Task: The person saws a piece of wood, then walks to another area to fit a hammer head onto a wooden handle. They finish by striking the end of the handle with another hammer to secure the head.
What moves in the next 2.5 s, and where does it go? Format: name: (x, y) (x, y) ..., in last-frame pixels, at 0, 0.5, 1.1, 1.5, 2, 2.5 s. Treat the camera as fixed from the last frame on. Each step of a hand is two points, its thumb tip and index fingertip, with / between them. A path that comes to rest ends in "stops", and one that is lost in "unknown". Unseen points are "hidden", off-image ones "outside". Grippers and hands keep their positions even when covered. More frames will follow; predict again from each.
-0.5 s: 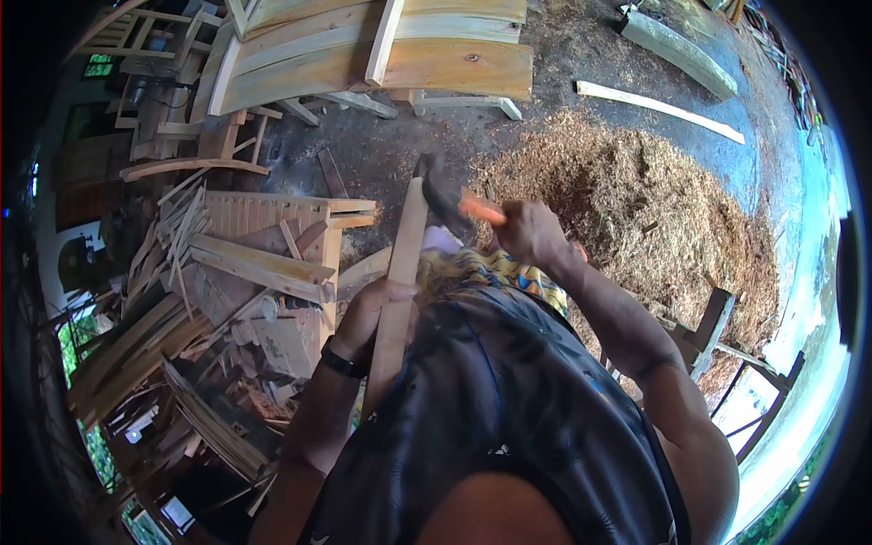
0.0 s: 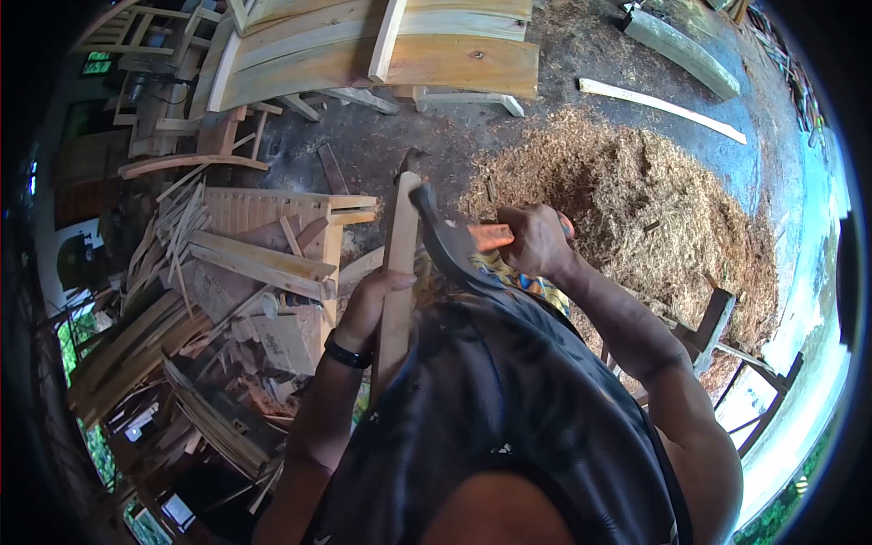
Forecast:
claw hammer with orange handle: (488, 237) (538, 218) (478, 241) (467, 265) (468, 199) (461, 227)
wooden handle with hammer head: (399, 263) (348, 256) (399, 263) (400, 268) (393, 254) (363, 256)
left hand: (402, 270)/(417, 274) (347, 273)/(364, 255) (416, 281)/(413, 262) (417, 285)/(405, 261) (405, 274)/(400, 255) (354, 230)/(389, 233)
right hand: (494, 217)/(504, 218) (538, 225)/(541, 225) (494, 243)/(502, 241) (484, 246)/(491, 246) (488, 212)/(500, 221) (475, 233)/(485, 230)

